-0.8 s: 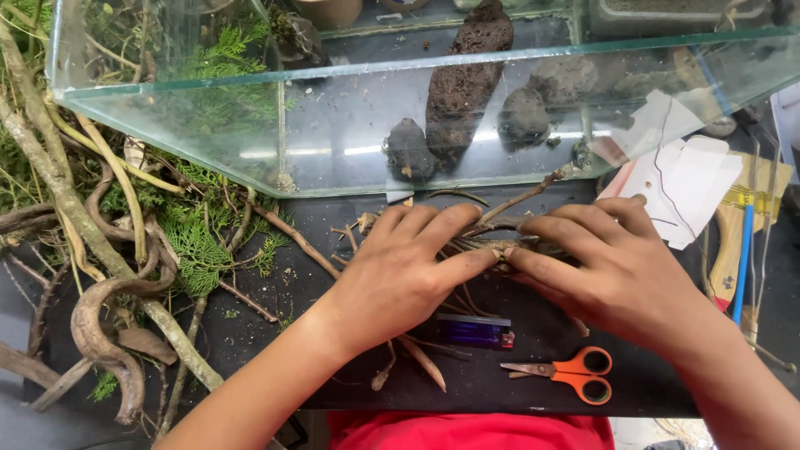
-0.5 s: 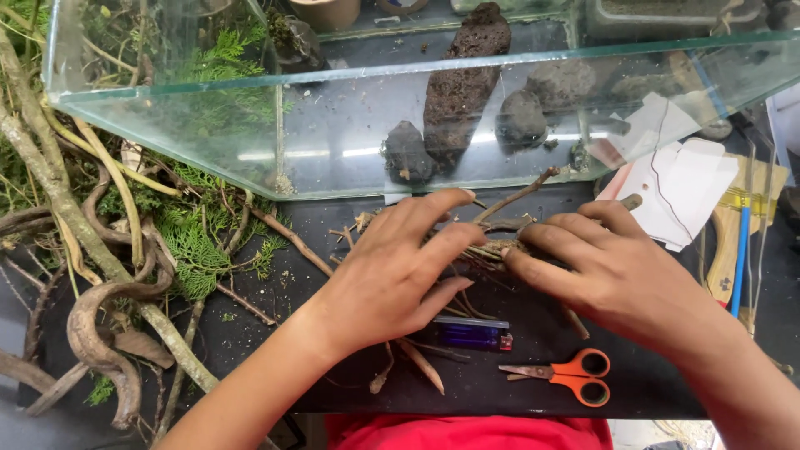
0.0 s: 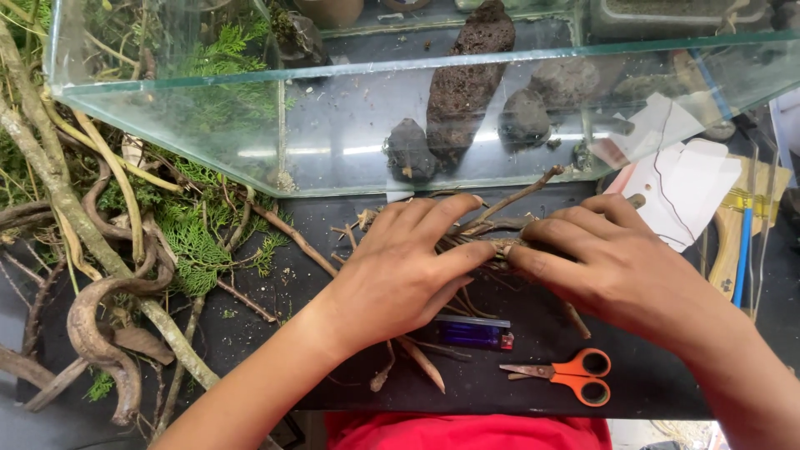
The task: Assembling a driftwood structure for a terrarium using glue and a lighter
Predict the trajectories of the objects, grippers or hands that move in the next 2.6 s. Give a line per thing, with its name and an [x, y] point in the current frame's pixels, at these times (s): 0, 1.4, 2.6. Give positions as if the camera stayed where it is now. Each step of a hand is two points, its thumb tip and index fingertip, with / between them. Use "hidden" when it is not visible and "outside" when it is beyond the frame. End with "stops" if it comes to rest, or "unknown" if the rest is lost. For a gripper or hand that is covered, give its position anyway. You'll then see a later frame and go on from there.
right hand: [545, 276]/[517, 249] [542, 263]/[514, 243] [530, 265]/[518, 249]

